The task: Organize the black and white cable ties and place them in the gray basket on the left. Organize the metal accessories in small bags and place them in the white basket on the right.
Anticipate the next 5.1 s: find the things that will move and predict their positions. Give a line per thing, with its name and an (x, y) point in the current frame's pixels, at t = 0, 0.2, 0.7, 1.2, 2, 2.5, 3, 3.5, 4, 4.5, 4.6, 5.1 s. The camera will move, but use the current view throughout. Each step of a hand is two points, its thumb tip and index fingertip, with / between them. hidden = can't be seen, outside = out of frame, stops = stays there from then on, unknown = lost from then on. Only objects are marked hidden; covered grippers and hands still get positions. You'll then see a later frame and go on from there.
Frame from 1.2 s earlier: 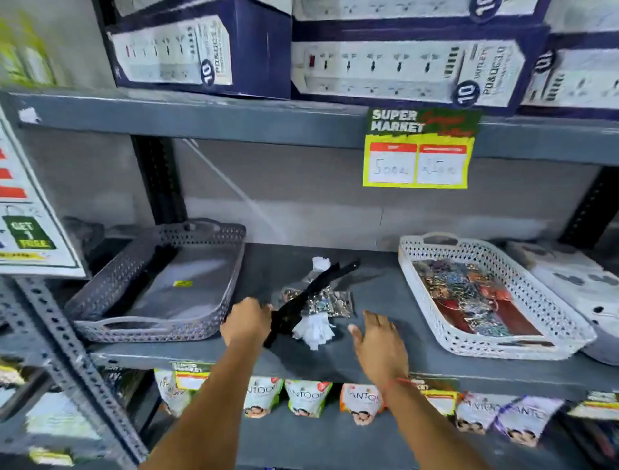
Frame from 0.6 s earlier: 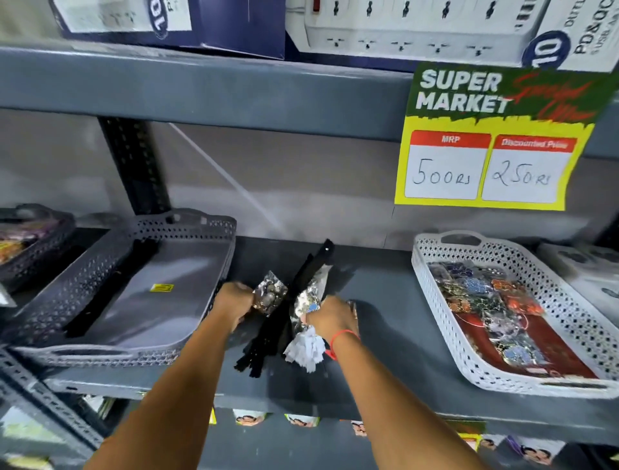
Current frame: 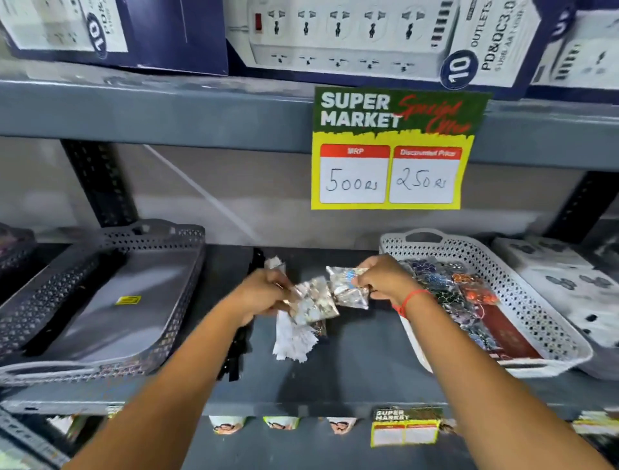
black cable tie bundle: (242, 325) (242, 325) (242, 325) (242, 325) (242, 325) (242, 325) (241, 319) (221, 275) (199, 278) (200, 307) stops
white cable tie bundle: (287, 320) (287, 320) (287, 320) (287, 320) (287, 320) (287, 320) (280, 301) (237, 289) (225, 323) (220, 317) stops
small bag of silver metal accessories: (312, 301) (343, 344) (328, 358) (325, 353) (325, 353) (325, 353) (325, 353) (325, 353) (325, 353) (321, 361) (322, 360) (346, 318)
small bag of gold and blue metal accessories: (347, 287) (377, 312) (368, 350) (366, 350) (366, 350) (366, 350) (366, 350) (366, 350) (366, 350) (358, 352) (360, 353) (397, 325)
small bag of dark metal accessories: hidden (273, 276) (273, 276) (281, 273) (304, 250) (324, 321) stops
small bag of gold metal accessories: (318, 329) (318, 329) (318, 329) (310, 314) (353, 287) (356, 319) (363, 317) stops
left hand: (286, 298)/(292, 292) (317, 326)/(325, 329) (291, 345)/(297, 348) (278, 266)/(278, 265) (291, 248)/(290, 245) (297, 315)/(295, 310) (243, 327)/(226, 329) (205, 294)/(211, 286) (208, 303)/(213, 297) (316, 363)/(302, 343) (315, 366)/(302, 354) (334, 314)/(333, 304)
right hand: (353, 286)/(352, 278) (384, 306)/(379, 298) (377, 332)/(374, 323) (314, 318)/(312, 305) (352, 285)/(359, 264) (378, 309)/(377, 295) (263, 312)/(269, 310) (236, 303)/(232, 298) (254, 311)/(252, 314) (368, 344)/(371, 348) (367, 348)/(372, 349) (412, 318)/(411, 303)

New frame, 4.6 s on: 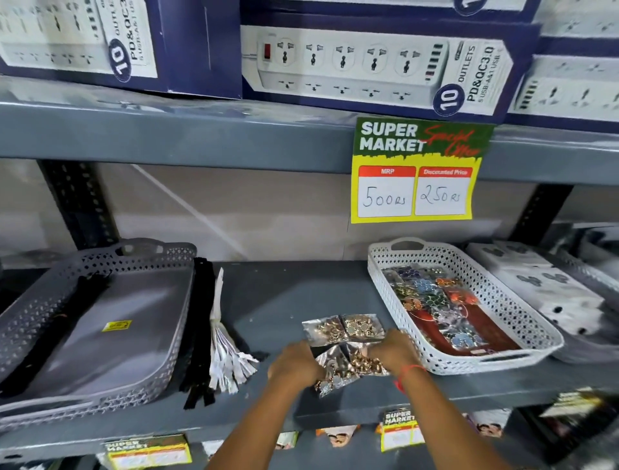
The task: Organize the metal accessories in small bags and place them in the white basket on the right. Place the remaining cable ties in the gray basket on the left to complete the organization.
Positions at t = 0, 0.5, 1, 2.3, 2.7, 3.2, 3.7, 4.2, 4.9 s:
black cable tie bundle: (200, 331) (200, 331) (200, 331) (200, 331) (200, 331) (200, 331) (200, 331) (201, 309) (226, 287)
white cable tie bundle: (222, 337) (222, 337) (222, 337) (222, 337) (222, 337) (222, 337) (222, 337) (224, 331) (241, 306)
small bag of silver metal accessories: (335, 368) (363, 324) (454, 306) hidden hidden hidden hidden hidden hidden
small bag of gold and blue metal accessories: (366, 360) (401, 329) (479, 310) hidden hidden hidden hidden hidden hidden
small bag of dark metal accessories: (324, 330) (324, 330) (324, 330) (329, 340) (353, 305) (439, 337) hidden hidden hidden
small bag of gold metal accessories: (364, 327) (364, 327) (364, 327) (357, 324) (394, 281) (499, 331) hidden hidden hidden
left hand: (323, 376)/(308, 365) (341, 322)/(342, 312) (420, 290)/(412, 285) (323, 341)/(325, 334) (350, 294)/(357, 290) (430, 313)/(426, 312) (416, 304)/(411, 294) (209, 340)/(205, 337) (209, 301)/(216, 302)
right hand: (370, 354)/(374, 354) (412, 321)/(409, 307) (477, 302)/(469, 298) (357, 319)/(355, 314) (396, 281)/(392, 276) (504, 328)/(488, 320) (474, 294)/(464, 288) (242, 330)/(242, 330) (249, 309)/(247, 316)

